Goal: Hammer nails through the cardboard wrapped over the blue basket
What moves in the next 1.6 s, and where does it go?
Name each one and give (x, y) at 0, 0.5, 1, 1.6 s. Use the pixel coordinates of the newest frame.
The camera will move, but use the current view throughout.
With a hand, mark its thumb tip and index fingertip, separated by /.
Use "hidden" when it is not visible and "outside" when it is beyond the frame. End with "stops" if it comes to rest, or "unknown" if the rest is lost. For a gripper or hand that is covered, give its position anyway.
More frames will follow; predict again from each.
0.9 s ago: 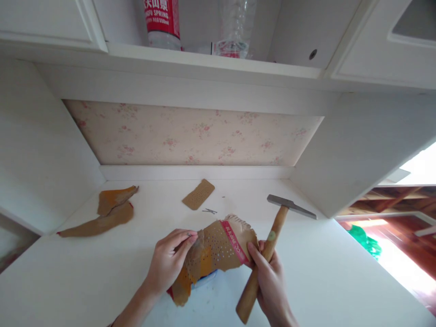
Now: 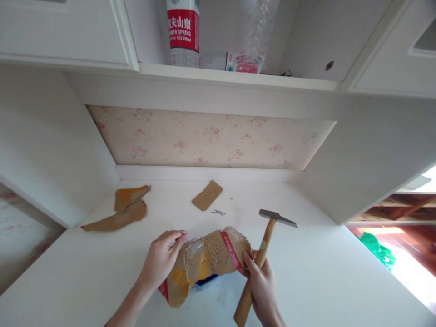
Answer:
wooden-handled hammer: (264, 247) (266, 250) (270, 255) (253, 258)
perforated cardboard with red tape: (204, 257) (211, 254) stops
small metal nail: (185, 235) (211, 233) (217, 235) (216, 238)
left hand: (186, 236)/(189, 238) (212, 233)/(215, 240) (216, 236)/(219, 237) (216, 238)/(219, 237)
right hand: (245, 252)/(248, 255) (249, 254)/(250, 253) (261, 277)/(266, 295) (246, 277)/(249, 297)

